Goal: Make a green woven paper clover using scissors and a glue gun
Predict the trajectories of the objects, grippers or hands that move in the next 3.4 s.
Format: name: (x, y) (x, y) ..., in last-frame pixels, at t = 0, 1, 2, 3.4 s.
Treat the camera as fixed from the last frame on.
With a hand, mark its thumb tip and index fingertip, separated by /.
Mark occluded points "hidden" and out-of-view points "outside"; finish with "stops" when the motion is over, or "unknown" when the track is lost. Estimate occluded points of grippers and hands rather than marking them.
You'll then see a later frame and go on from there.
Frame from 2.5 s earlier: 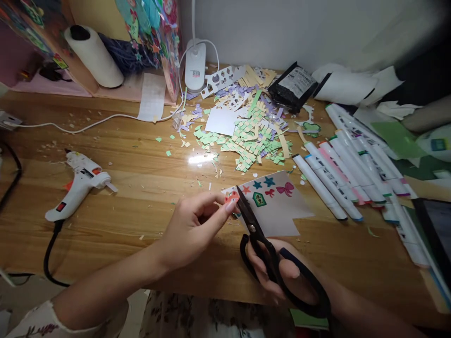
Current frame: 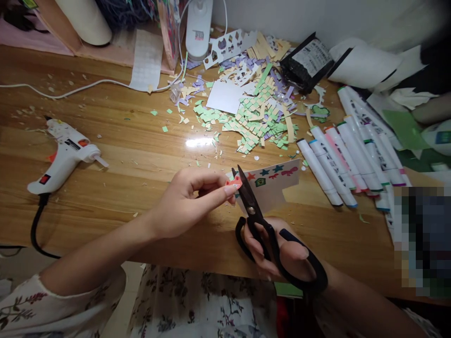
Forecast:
black scissors: (256, 219) (257, 228) (267, 217) (298, 171)
white paper sheet with colorful drawings: (268, 187) (259, 193) (238, 186) (238, 186)
small red paper cutout: (235, 183) (227, 185) (225, 187) (259, 184)
left hand: (240, 188)/(232, 208) (223, 179)/(211, 202) (223, 181)/(208, 201) (228, 179)/(235, 156)
right hand: (301, 249)/(259, 251) (303, 271)/(264, 260) (268, 237)/(249, 242) (261, 186)/(264, 192)

